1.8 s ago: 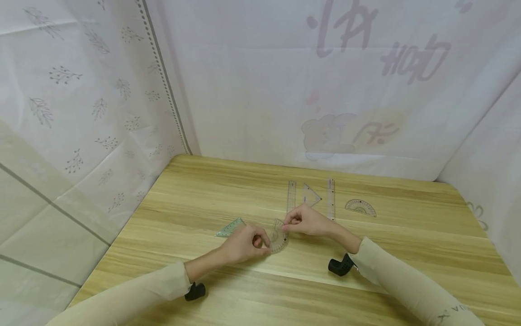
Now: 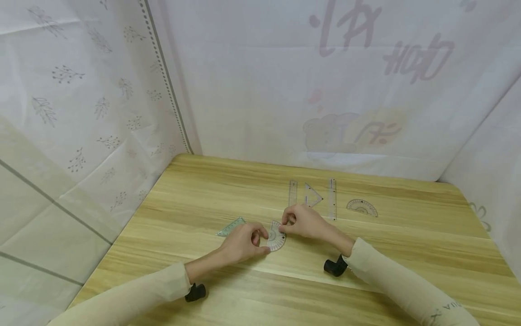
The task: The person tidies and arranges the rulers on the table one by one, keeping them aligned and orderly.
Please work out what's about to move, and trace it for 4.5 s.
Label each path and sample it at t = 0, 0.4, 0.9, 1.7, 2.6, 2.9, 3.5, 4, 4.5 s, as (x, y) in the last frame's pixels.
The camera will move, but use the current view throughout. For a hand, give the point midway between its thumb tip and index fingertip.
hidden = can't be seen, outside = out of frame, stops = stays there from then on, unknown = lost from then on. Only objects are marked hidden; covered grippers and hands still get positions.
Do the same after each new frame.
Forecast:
left hand: (262, 247) (262, 244) (268, 236) (275, 226) (282, 216) stops
right hand: (275, 230) (279, 230) (287, 231) (301, 229) (306, 213) (304, 206) (300, 198) (296, 193) (293, 190)

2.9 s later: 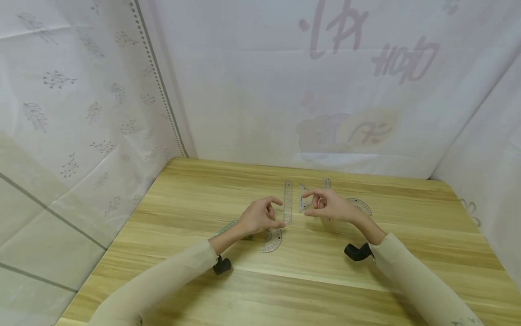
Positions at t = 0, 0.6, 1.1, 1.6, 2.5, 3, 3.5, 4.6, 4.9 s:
right hand: (299, 206) (295, 198) (291, 194) (288, 191) (287, 188) (285, 188) (285, 188) (286, 186) (287, 184)

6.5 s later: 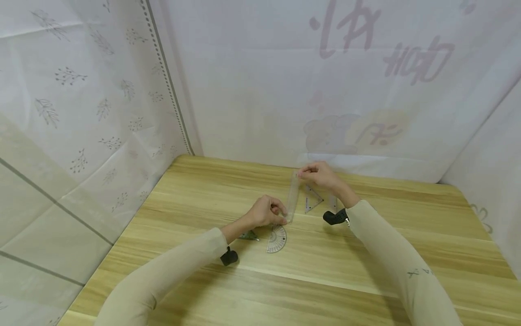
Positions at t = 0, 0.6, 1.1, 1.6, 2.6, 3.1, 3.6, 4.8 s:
clear straight ruler: (293, 197) (293, 196) (293, 197) (294, 198) (301, 208) (305, 214) (305, 220) (304, 234)
left hand: (280, 221) (280, 221) (281, 220) (282, 221) (288, 232) (292, 239) (292, 246) (290, 266)
right hand: (293, 175) (293, 173) (294, 172) (296, 172) (304, 181) (308, 187) (306, 192) (305, 210)

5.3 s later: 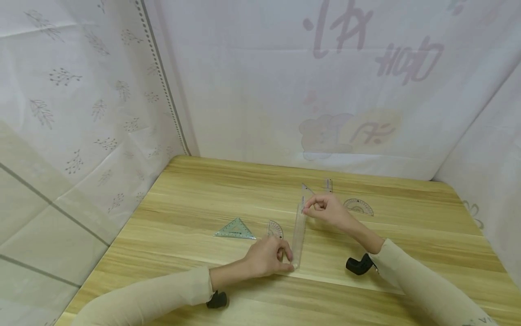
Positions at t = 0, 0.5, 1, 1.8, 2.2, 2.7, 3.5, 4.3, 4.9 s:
left hand: (286, 269) (285, 270) (284, 269) (286, 268) (286, 266) (285, 264) (286, 252) (284, 228) (284, 219)
right hand: (298, 212) (300, 216) (298, 218) (297, 218) (295, 220) (297, 216) (307, 212) (313, 208) (313, 205)

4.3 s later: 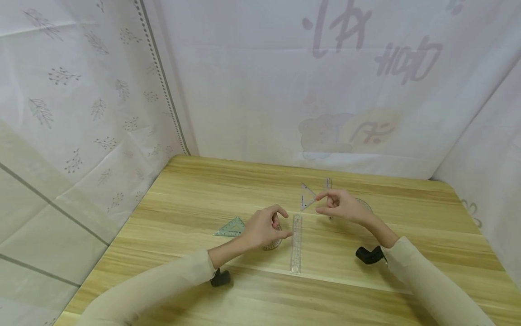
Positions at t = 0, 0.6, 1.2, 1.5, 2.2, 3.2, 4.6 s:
left hand: (284, 227) (283, 218) (287, 209) (289, 203) (292, 199) stops
right hand: (312, 207) (312, 204) (311, 199) (311, 195) (308, 190) (304, 189) (300, 190)

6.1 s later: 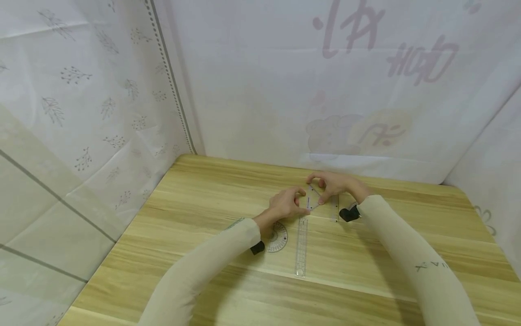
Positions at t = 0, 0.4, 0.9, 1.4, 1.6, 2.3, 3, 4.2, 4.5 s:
clear triangular set square: (313, 197) (313, 197) (313, 197) (313, 196) (312, 195) (311, 193) (307, 194) (305, 199) (303, 201)
left hand: (302, 204) (302, 204) (301, 208) (300, 209) (300, 208) (297, 205) (293, 207) (290, 213) (288, 214)

